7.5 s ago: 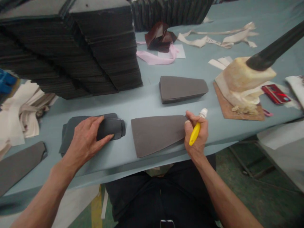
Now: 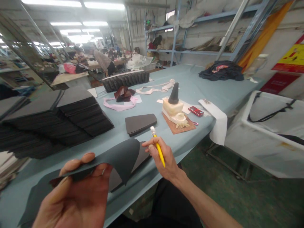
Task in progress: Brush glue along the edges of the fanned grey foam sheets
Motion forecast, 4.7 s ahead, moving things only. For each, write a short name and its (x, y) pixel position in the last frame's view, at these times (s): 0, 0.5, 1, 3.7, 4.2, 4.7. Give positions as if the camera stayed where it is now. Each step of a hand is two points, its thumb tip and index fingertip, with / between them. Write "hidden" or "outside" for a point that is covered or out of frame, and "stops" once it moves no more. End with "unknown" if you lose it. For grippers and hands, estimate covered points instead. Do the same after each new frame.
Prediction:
yellow-handled glue brush: (158, 146) (149, 149) (138, 137) (166, 131) (156, 143) (155, 138)
dark grey tapered sheet: hidden hidden (93, 175) hidden (104, 131) (103, 140)
right hand: (148, 145)/(146, 146) (141, 145)/(142, 149) (122, 138)/(132, 137) (151, 138)/(159, 133) (143, 147)/(148, 143) (142, 137)/(151, 137)

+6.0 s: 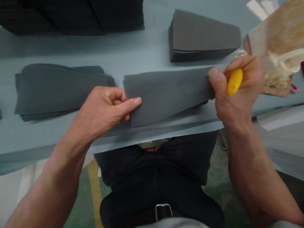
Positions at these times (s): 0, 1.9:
yellow-handled glue brush: (236, 78) (228, 81)
left hand: (142, 102)/(124, 115) (143, 93)/(120, 112)
right hand: (210, 72)/(223, 74) (201, 80)/(214, 82)

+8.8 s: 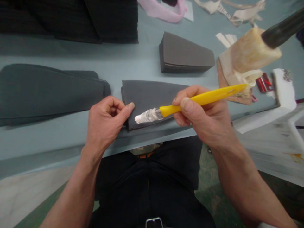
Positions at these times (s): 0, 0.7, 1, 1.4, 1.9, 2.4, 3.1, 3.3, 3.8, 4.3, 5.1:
yellow-handled glue brush: (190, 103) (240, 77) (220, 76) (204, 78) (199, 83) (200, 87) (215, 86) (215, 87) (215, 85) (217, 87) (197, 53)
dark grey tapered sheet: (153, 101) (151, 105) (151, 105) (155, 105) (154, 105) (155, 106) (155, 106) (156, 106) (159, 107) (155, 101) (155, 101)
right hand: (181, 95)/(175, 107) (263, 68)/(243, 76) (236, 74)/(219, 78) (219, 71)/(204, 76) (214, 80)/(201, 82) (214, 84)/(202, 86) (228, 83)/(219, 91) (226, 84)/(219, 91) (225, 81)/(219, 89) (242, 75)/(222, 88) (205, 35)/(185, 59)

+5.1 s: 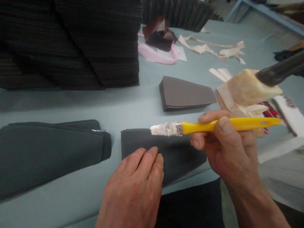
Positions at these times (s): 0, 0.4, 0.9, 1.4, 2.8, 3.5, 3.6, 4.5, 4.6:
yellow-handled glue brush: (214, 126) (178, 112) (160, 118) (166, 116) (250, 119) (247, 122) (250, 120) (230, 124) (228, 125)
left hand: (153, 175)/(161, 159) (154, 176)/(163, 158) (158, 169)/(162, 155) (159, 169)/(162, 157) (159, 169)/(161, 157) (160, 169)/(161, 156) (160, 169)/(162, 156) (158, 168)/(162, 158) (158, 168)/(162, 158)
right hand: (223, 115)/(198, 124) (172, 104)/(164, 115) (143, 124)/(146, 130) (144, 123)/(150, 130) (220, 118)/(215, 119) (218, 118)/(215, 124) (219, 117)/(219, 125) (206, 123)/(205, 128) (207, 131)/(199, 128)

